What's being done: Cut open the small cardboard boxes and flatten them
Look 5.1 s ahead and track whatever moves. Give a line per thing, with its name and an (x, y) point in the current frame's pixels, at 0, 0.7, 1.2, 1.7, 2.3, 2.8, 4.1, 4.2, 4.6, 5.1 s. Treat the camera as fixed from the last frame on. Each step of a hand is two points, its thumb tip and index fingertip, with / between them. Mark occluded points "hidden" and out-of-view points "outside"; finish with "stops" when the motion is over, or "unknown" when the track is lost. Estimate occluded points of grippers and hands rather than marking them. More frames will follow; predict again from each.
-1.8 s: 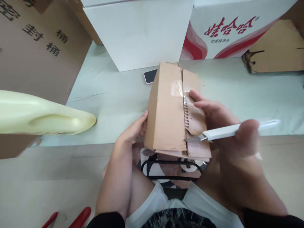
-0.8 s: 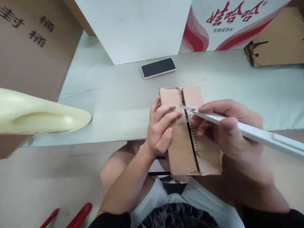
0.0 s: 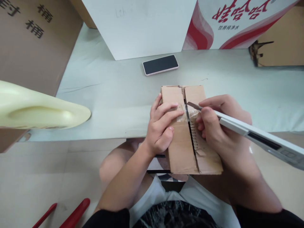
small brown cardboard box: (190, 129) (191, 129) (191, 129) (191, 129) (191, 129) (192, 130) (193, 124) (192, 122) (185, 125) (181, 126)
white utility knife: (243, 129) (245, 125) (247, 124) (248, 120) (246, 121) (249, 119) (276, 136) (282, 139) (275, 142) (266, 146)
left hand: (172, 128)/(185, 114) (172, 128)/(184, 114) (172, 128)/(185, 114) (173, 128)/(184, 114) (173, 128)/(184, 115) (173, 130)/(186, 117) (158, 122)/(170, 107) (156, 123)/(173, 107) (153, 126)/(164, 114) (153, 123)/(159, 118)
right hand: (199, 107)/(197, 109) (195, 107)/(195, 113) (199, 106)/(198, 113) (194, 107)/(196, 117) (193, 110)/(198, 122) (197, 114)/(203, 129) unknown

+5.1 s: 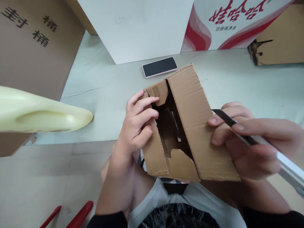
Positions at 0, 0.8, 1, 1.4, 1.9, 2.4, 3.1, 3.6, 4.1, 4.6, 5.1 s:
small brown cardboard box: (180, 127) (179, 125) (179, 125) (177, 126) (173, 121) (171, 116) (167, 119) (167, 119) (154, 104) (149, 97) (154, 96)
white utility knife: (261, 144) (258, 140) (256, 140) (254, 143) (236, 153) (223, 160) (209, 159) (211, 161) (239, 128) (206, 118) (203, 119)
left hand: (152, 125)/(159, 119) (150, 125)/(161, 118) (151, 126)/(161, 104) (150, 127)/(155, 113) unknown
right hand: (261, 152)/(217, 137) (212, 129)/(209, 115) (232, 139)/(216, 123) (248, 147)/(222, 132) unknown

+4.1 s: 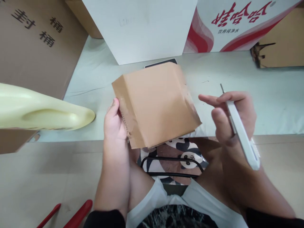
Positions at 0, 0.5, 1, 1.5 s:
small brown cardboard box: (156, 104) (151, 98) (156, 97) (157, 96)
white utility knife: (240, 130) (207, 119) (204, 121) (212, 115)
left hand: (117, 95)/(124, 95) (112, 98)/(117, 96) (117, 106)/(131, 89) (145, 115)/(142, 92)
right hand: (208, 111)/(214, 102) (183, 117)/(192, 98) (182, 118)/(191, 98) (190, 109)/(205, 90)

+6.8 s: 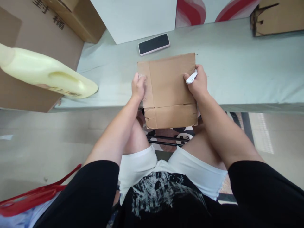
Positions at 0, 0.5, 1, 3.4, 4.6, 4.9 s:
small brown cardboard box: (169, 91) (168, 90) (171, 92) (291, 1) stops
white utility knife: (192, 77) (197, 75) (201, 81) hidden (161, 91) (160, 89)
small brown cardboard box: (78, 16) (78, 16) (78, 16) (78, 16) outside (83, 12)
right hand: (181, 76)/(188, 68) (186, 76)/(189, 69) (187, 77)/(193, 67) unknown

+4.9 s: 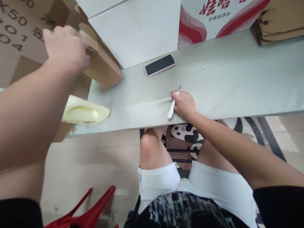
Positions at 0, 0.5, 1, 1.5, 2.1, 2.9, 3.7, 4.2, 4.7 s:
white utility knife: (173, 105) (189, 116) (240, 155) (238, 147) (232, 139) (216, 144) (227, 155) (230, 160) (267, 123)
small brown cardboard box: (98, 48) (158, 109) (189, 120) (209, 109) (203, 113) (181, 121) (208, 116) (199, 121) (195, 114)
right hand: (175, 101)/(171, 98) (188, 106)/(186, 103) (206, 151)/(217, 141) (217, 129)/(221, 125) (210, 131)/(234, 127) (206, 137)/(211, 138) (206, 147)/(220, 146) (209, 147)/(224, 149) (209, 101)/(201, 106)

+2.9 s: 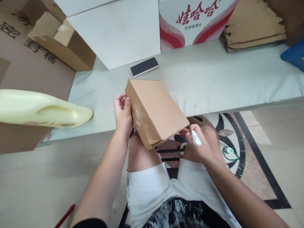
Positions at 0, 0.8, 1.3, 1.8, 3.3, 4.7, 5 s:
white utility knife: (196, 137) (201, 143) (203, 147) (223, 107) (206, 107) (211, 104) (215, 106)
small brown cardboard box: (154, 111) (176, 105) (174, 109) (176, 106) (176, 108) stops
left hand: (129, 96)/(126, 95) (160, 118)/(158, 113) (178, 77)/(173, 82) (170, 73)/(170, 82) (170, 78)/(173, 80) stops
right hand: (186, 131)/(192, 132) (184, 139)/(194, 135) (185, 138)/(197, 138) (178, 92)/(175, 100) (177, 105)/(175, 107) (178, 107)/(177, 111) (180, 108)/(178, 112)

